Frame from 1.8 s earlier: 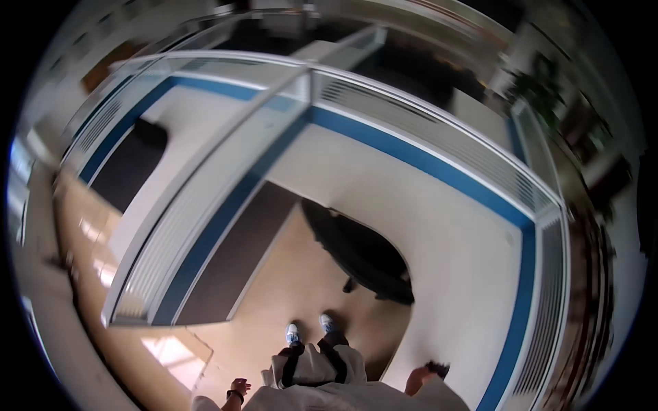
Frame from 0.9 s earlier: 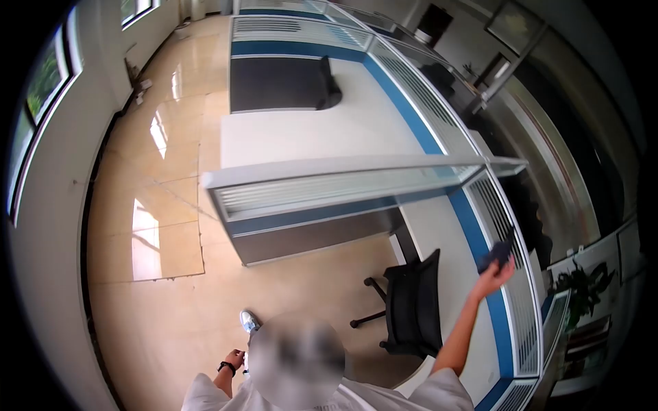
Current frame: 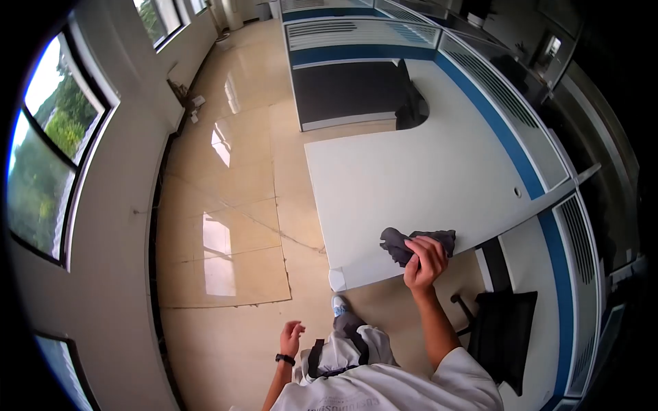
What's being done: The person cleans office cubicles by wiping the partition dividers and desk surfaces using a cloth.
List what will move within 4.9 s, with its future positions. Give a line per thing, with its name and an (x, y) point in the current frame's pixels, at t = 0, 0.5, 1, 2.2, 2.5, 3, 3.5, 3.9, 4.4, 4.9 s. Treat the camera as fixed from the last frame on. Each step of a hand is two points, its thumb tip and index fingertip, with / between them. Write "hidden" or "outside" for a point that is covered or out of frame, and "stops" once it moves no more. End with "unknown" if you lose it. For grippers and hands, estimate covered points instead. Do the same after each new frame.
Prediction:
dark gray cloth: (415, 245) (419, 245) (360, 273) (395, 263) (407, 255) (499, 220) (540, 197) (560, 185) (572, 179) (570, 182)
left hand: (299, 325)/(300, 323) (346, 288)/(359, 273) (332, 288)/(350, 271) (363, 257)/(370, 247) (358, 254)/(355, 243) (348, 252)/(336, 257) (426, 251)/(416, 237) (503, 228)/(505, 205) (513, 226)/(512, 207) (515, 228)/(513, 210)
right hand: (416, 252)/(412, 240) (415, 256)/(414, 245) (341, 281)/(347, 272) (352, 268)/(356, 258) (367, 263)/(378, 254) (490, 215)/(492, 212) (537, 191)/(536, 191) (556, 181)/(556, 180) (574, 180)/(578, 178) (571, 182)/(576, 182)

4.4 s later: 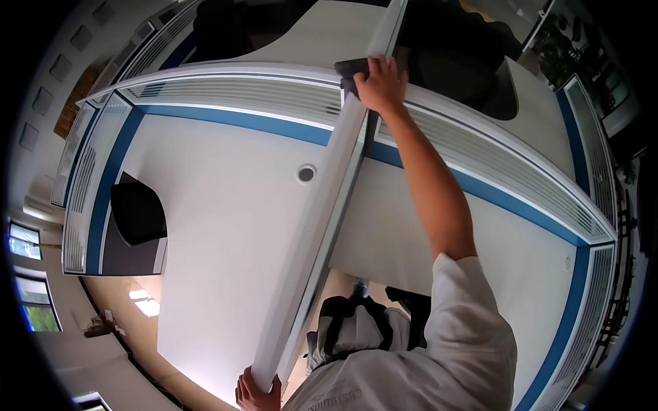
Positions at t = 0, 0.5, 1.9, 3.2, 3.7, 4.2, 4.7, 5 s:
dark gray cloth: (360, 73) (359, 84) (352, 221) (405, 188) (377, 183) (379, 215) (351, 255) (248, 388)
left hand: (274, 377)/(249, 368) (278, 377)/(254, 368) (273, 372)/(245, 364) (275, 382)/(243, 371) (275, 380)/(251, 369) (281, 374)/(254, 363) outside/(241, 403) outside
right hand: (362, 74)/(372, 56) (361, 84)/(373, 66) (359, 229)/(361, 212) (397, 186)/(409, 182) (361, 179)/(367, 168) (361, 205)/(364, 196) (351, 248)/(358, 242) (236, 385)/(233, 385)

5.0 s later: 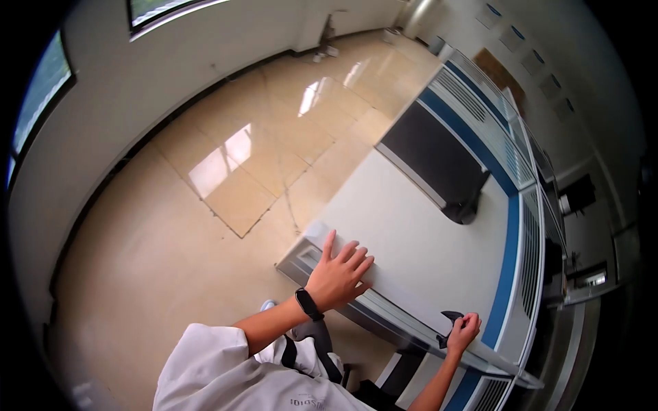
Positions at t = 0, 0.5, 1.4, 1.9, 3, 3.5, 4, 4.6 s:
dark gray cloth: (451, 326) (334, 237) (322, 230) (308, 243) (341, 225) (338, 228) (345, 205) (346, 230)
left hand: (372, 286)/(374, 261) (324, 257)/(339, 213) (320, 213)/(354, 207) (292, 138)/(307, 140) (330, 150)/(338, 156) (365, 167)/(373, 174) (363, 164)/(368, 169) (376, 177)/(382, 183)
right hand: (461, 321)/(466, 321) (324, 229)/(335, 220) (329, 213)/(341, 221) (330, 239)/(339, 243) (347, 225)/(347, 234) (347, 225)/(347, 233) (344, 212)/(343, 216) (334, 217)/(332, 223)

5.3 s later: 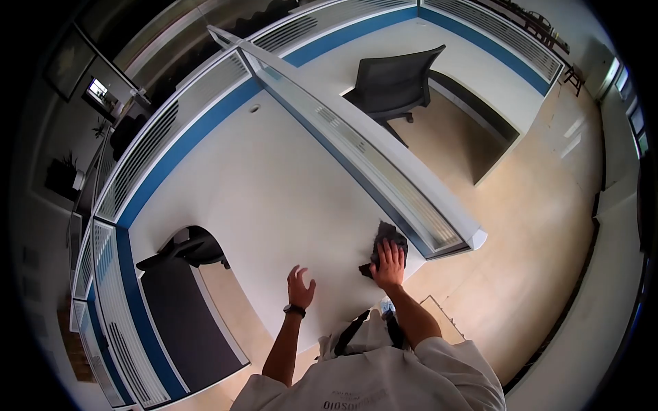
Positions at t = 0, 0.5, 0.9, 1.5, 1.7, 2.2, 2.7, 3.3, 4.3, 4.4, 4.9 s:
dark gray cloth: (387, 248) (386, 235) (369, 222) (351, 201) (347, 197) (335, 184) (347, 200) (400, 257) (394, 258) (381, 262) (347, 281)
left hand: (313, 282)/(306, 269) (302, 262)/(287, 251) unknown
right hand: (373, 265)/(381, 243) (373, 249)/(382, 226) (360, 233)/(366, 211) (344, 212)/(348, 192) (340, 207)/(344, 187) (329, 193)/(332, 175) (341, 214)/(344, 195) (396, 274)/(397, 254) (382, 278)/(386, 257) (371, 285)/(372, 263) (360, 276)/(360, 270)

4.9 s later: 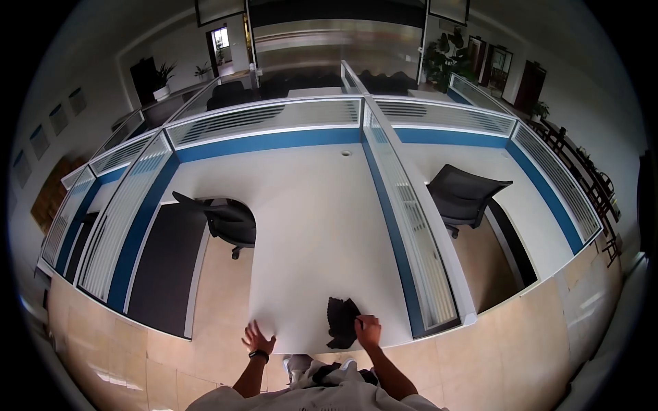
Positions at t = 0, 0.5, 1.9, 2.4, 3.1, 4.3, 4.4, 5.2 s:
dark gray cloth: (342, 322) hidden (257, 336) (254, 336) (321, 316) stops
right hand: (355, 324)/(358, 319) (386, 322)/(385, 323) (386, 323)/(385, 324) (385, 323)/(385, 324) (336, 327)/(337, 316) (386, 328)/(386, 329) stops

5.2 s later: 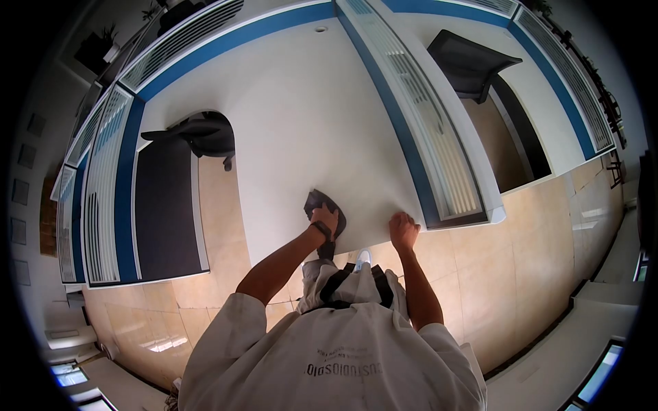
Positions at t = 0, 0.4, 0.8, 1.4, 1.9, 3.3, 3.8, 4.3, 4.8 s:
dark gray cloth: (325, 216) (346, 213) (374, 220) (388, 214) (403, 218) (364, 103) (337, 46) (333, 35) (356, 83)
left hand: (332, 235)/(335, 210) (350, 223)/(358, 209) (356, 233)/(358, 210) (326, 245)/(326, 226) (325, 239)/(327, 230) (313, 173)/(312, 168) (316, 179)/(313, 174) (319, 183)/(316, 177) (317, 171)/(314, 169)
right hand: (396, 218)/(395, 218) (395, 218)/(396, 217) (382, 231)/(389, 217) (371, 228)/(380, 207) (389, 229)/(401, 207) (357, 107)/(365, 91) (333, 45)/(340, 37) (331, 36)/(334, 28) (353, 87)/(353, 75)

